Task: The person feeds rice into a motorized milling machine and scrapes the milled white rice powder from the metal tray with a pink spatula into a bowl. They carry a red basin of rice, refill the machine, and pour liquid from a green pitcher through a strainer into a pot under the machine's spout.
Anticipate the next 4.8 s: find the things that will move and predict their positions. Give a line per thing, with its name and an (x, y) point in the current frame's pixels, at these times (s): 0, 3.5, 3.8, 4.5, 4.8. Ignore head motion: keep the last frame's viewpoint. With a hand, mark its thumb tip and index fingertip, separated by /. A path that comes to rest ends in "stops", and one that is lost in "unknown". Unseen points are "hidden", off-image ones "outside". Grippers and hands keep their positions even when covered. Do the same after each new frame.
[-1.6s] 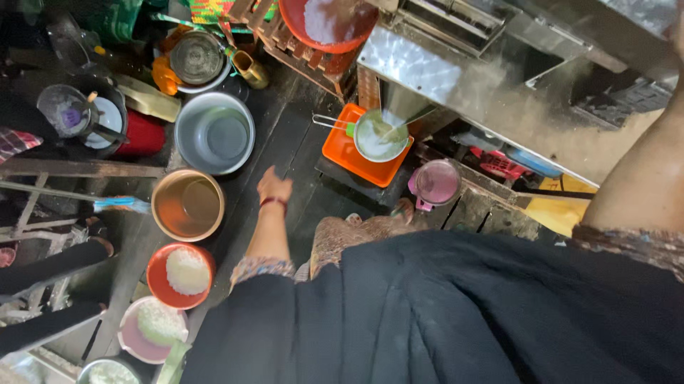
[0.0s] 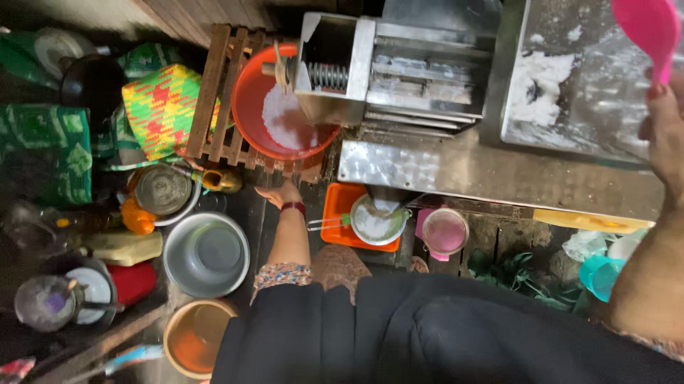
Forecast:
pink plastic spatula: (655, 37) hidden (600, 27) (548, 39) (537, 56)
left hand: (293, 171)/(250, 185) (367, 135)/(342, 111) (519, 4)/outside (500, 52)/outside (504, 56)/outside
right hand: (640, 87)/(631, 85) (601, 51)/(602, 52) (616, 68)/(603, 60) (583, 28)/(582, 27) (571, 31)/(571, 33)

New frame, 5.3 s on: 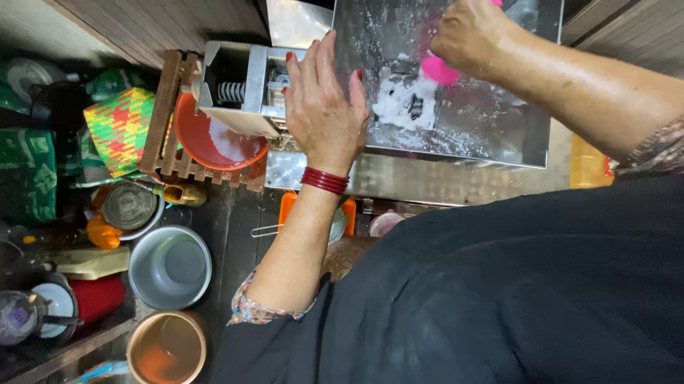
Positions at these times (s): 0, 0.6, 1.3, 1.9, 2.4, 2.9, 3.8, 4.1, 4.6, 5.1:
pink plastic spatula: (441, 66) (422, 91) (405, 92) (431, 74) (417, 83) (425, 89) (458, 47) (435, 65) (428, 62) (407, 67)
right hand: (453, 50)/(460, 51) (456, 93)/(468, 94) (423, 110)/(429, 96) (454, 98)/(459, 94) (442, 95)/(445, 96) (448, 85)/(453, 82) (471, 56)/(481, 59) (458, 77)/(462, 75) (457, 72)/(456, 67) (429, 85)/(437, 86)

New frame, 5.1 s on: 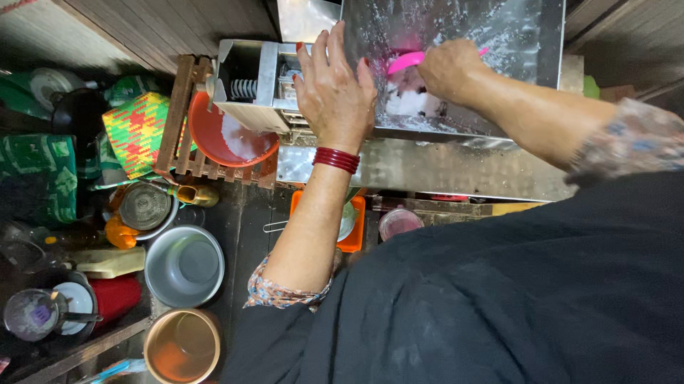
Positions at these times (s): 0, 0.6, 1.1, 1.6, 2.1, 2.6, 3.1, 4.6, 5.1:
pink plastic spatula: (413, 60) (408, 87) (426, 93) (422, 77) (427, 74) (411, 61) (425, 104) hidden hidden
left hand: (362, 65)/(335, 21) (365, 66)/(338, 22) (367, 66)/(340, 23) (366, 66)/(340, 24) (365, 64)/(339, 22) (361, 65)/(335, 23) (356, 66)/(330, 25) (269, 175)/(247, 158) (260, 256)/(237, 244)
right hand: (436, 76)/(443, 78) (431, 95)/(439, 87) (440, 93)/(448, 88) (434, 79)/(447, 77) (447, 84)/(452, 77) (434, 77)/(441, 78) (448, 98)/(446, 89) unknown

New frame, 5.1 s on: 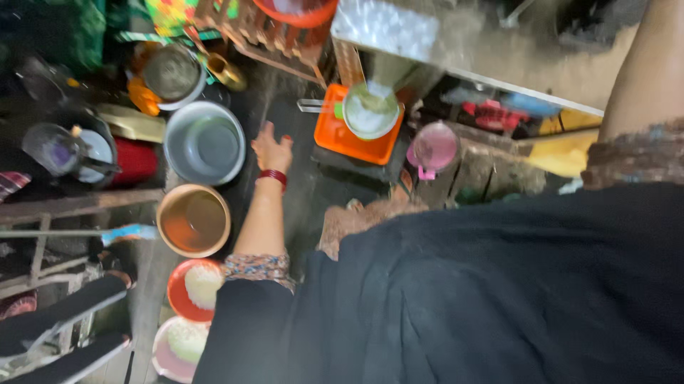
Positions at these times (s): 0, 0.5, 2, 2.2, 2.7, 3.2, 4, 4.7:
left hand: (290, 133)/(268, 116) outside outside outside outside outside outside outside

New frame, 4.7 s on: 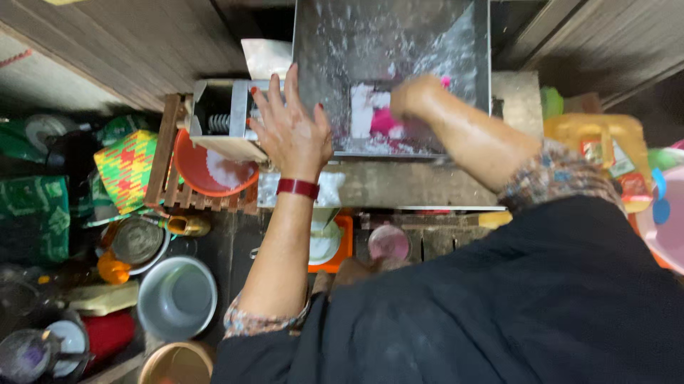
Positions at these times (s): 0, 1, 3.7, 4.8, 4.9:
pink plastic spatula: (387, 117) (406, 82) (408, 71) (380, 75) (379, 76)
left hand: (317, 108)/(289, 63) (315, 104)/(285, 57) outside (288, 84)/(253, 37) (283, 95)/(256, 43)
right hand: (403, 108)/(407, 103) (424, 106)/(424, 102) (414, 76)/(421, 67) (404, 100)/(410, 98) (403, 105)/(408, 101)

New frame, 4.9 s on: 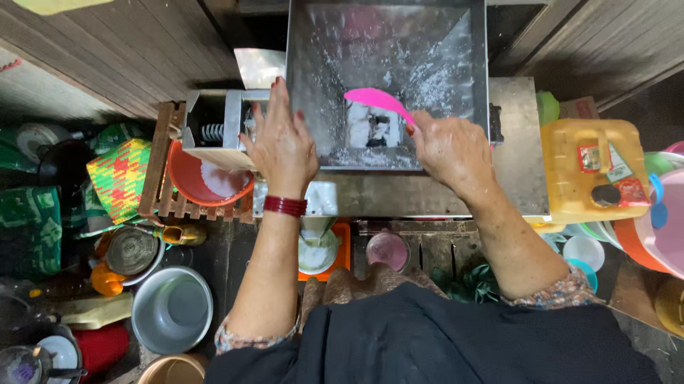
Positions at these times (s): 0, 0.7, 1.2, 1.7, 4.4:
pink plastic spatula: (389, 102) (382, 104) (376, 99) (381, 118) hidden
left hand: (300, 120)/(278, 75) (294, 136)/(283, 89) (301, 125)/(289, 80) (303, 113)/(288, 69) (264, 380)/(245, 366)
right hand: (411, 129)/(415, 124) (405, 113)/(408, 115) (390, 114)/(398, 111) (405, 119)/(409, 117) unknown

